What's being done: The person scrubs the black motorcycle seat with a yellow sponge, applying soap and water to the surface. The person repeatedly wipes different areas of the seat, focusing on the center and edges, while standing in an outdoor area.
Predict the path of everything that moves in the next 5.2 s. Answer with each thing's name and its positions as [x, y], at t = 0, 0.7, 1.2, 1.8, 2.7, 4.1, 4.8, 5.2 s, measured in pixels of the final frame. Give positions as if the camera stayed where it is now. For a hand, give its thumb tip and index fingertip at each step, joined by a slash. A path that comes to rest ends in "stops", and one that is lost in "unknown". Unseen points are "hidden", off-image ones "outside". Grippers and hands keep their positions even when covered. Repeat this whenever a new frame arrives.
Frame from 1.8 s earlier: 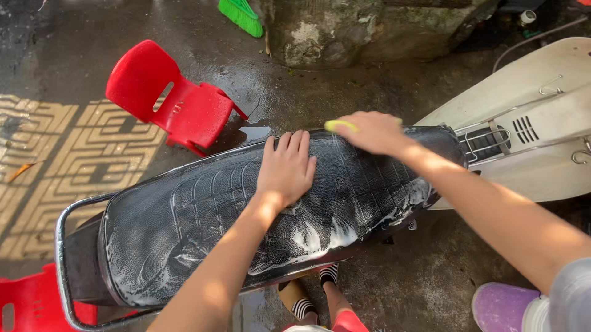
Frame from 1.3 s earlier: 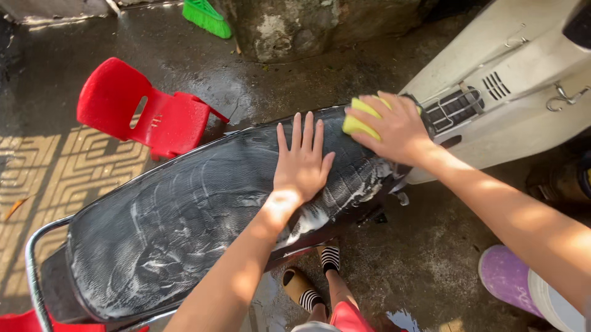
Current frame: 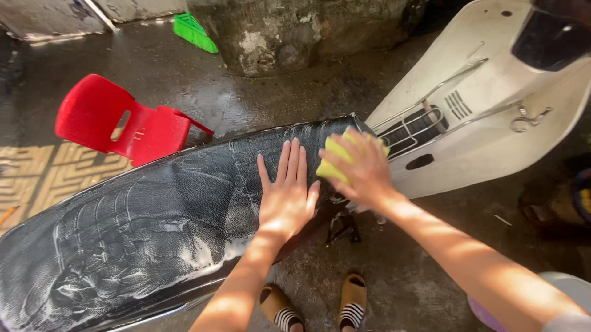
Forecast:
yellow sponge: [344, 157] [356, 169] [352, 183] [310, 227] [192, 267] [212, 214] [216, 234] [227, 238]
left hand: [318, 184]/[302, 150] [323, 188]/[324, 154] [323, 190]/[335, 159] [272, 247]/[285, 214] [128, 275]/[135, 243] [122, 273]/[127, 240] [120, 270]/[124, 239] [114, 271]/[120, 238]
right hand: [329, 176]/[321, 151] [337, 177]/[350, 151] [339, 189]/[356, 166] [300, 227]/[319, 212] [179, 271]/[174, 247] [179, 196]/[186, 171] [184, 223]/[188, 182] [155, 208]/[163, 174]

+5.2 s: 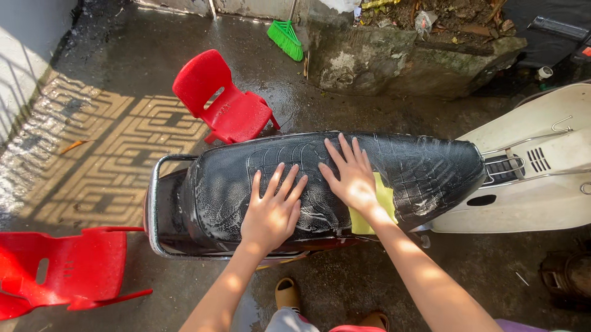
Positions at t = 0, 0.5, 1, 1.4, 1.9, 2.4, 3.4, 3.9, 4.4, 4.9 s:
yellow sponge: [372, 204] [367, 202] [373, 200] [372, 198] [371, 196] [372, 177] [372, 185] [352, 173] [347, 177] [339, 185]
left hand: [298, 201]/[308, 178] [297, 199]/[308, 175] [298, 198]/[309, 175] [299, 199]/[310, 175] [299, 200]/[309, 176] [299, 201]/[310, 177] [299, 200]/[310, 176] [300, 200]/[311, 175] [302, 195]/[303, 168] [298, 194]/[293, 165]
right hand: [320, 166]/[325, 142] [335, 174]/[346, 154] [349, 181]/[359, 166] [354, 193]/[363, 171] [357, 202]/[361, 181] [359, 187]/[361, 169] [324, 200]/[317, 175] [333, 187]/[328, 163] [332, 199]/[319, 178] [323, 203]/[307, 181]

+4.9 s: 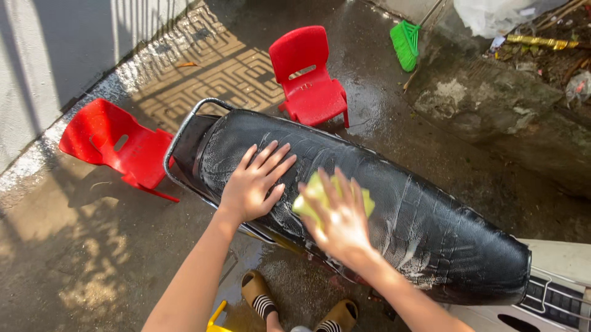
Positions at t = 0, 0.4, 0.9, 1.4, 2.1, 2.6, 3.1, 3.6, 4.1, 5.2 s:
yellow sponge: [331, 200] [338, 174] [336, 166] [312, 153] [312, 125] [298, 162] [291, 168] [262, 166] [265, 181] [242, 170]
left hand: [284, 185]/[297, 156] [284, 185]/[295, 157] [280, 183]/[295, 155] [274, 176]/[281, 148] [272, 179]/[279, 147] [269, 180]/[279, 148] [272, 179]/[277, 150] [250, 166]/[261, 150] [294, 205]/[280, 161] [244, 206]/[265, 178]
right hand: [305, 207]/[303, 179] [310, 181]/[313, 157] [302, 171]/[309, 146] [288, 168]/[291, 142] [312, 138]/[308, 127] [276, 180]/[283, 146] [278, 175]/[286, 151] [253, 186]/[260, 168] [302, 175]/[299, 162] [294, 177]/[301, 154]

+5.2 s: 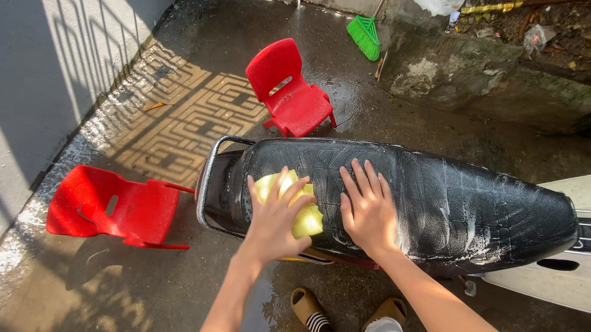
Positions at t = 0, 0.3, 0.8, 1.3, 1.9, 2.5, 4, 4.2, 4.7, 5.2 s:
yellow sponge: [290, 203] [281, 195] [280, 172] [284, 185] [285, 168] [290, 174] [299, 179] [300, 168] [294, 190] [296, 195]
left hand: [305, 238]/[315, 204] [310, 218]/[311, 191] [307, 171]/[293, 152] [309, 167]/[297, 147] [308, 183]/[301, 154] [314, 188]/[316, 158] [331, 193]/[331, 170] [329, 179]/[327, 155] [322, 205]/[327, 180] [325, 203]/[326, 181]

